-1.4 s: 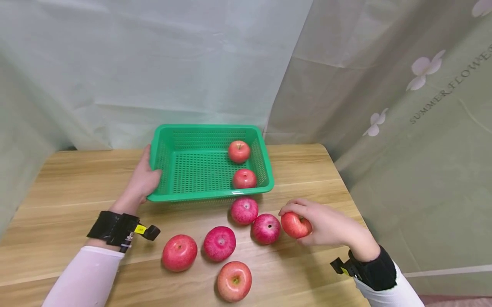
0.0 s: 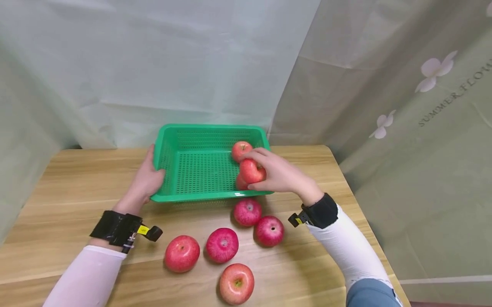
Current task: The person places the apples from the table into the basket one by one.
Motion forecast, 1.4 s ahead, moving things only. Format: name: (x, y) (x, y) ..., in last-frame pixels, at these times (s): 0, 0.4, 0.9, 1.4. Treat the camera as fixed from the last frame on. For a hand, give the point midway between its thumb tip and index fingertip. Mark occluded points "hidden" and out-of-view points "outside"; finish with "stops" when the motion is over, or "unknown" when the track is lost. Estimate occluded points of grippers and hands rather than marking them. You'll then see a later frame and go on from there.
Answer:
red apple: (253, 171) (247, 166) (238, 160) hidden
right hand: (236, 174) (230, 171) (224, 162) unknown

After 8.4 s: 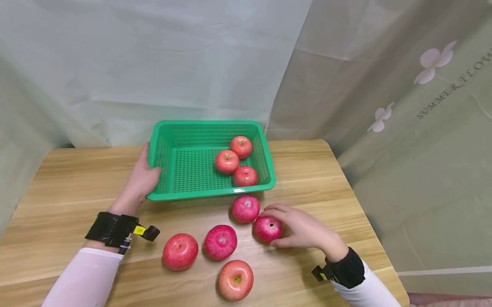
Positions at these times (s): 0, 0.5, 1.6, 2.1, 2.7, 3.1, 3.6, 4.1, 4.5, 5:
dark pink apple with black spot: (268, 228) (268, 228) (268, 230) (268, 230) (268, 229) (268, 230) (271, 226) (284, 216) (293, 201) (296, 191)
right hand: (258, 231) (258, 232) (253, 235) (252, 235) (252, 235) (252, 234) (254, 231) (269, 221) (278, 204) (281, 194)

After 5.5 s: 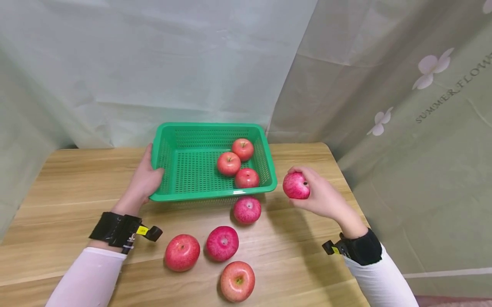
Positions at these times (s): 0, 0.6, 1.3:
dark pink apple with black spot: (297, 186) (277, 168) hidden
right hand: (282, 188) (262, 170) unknown

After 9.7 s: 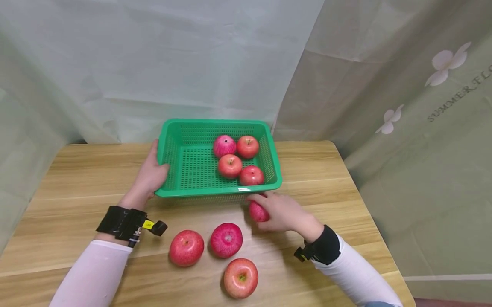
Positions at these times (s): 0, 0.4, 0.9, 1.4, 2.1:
dark pink apple: (260, 210) (262, 212) (264, 214) (255, 193) hidden
right hand: (243, 214) (245, 216) (245, 217) (236, 198) unknown

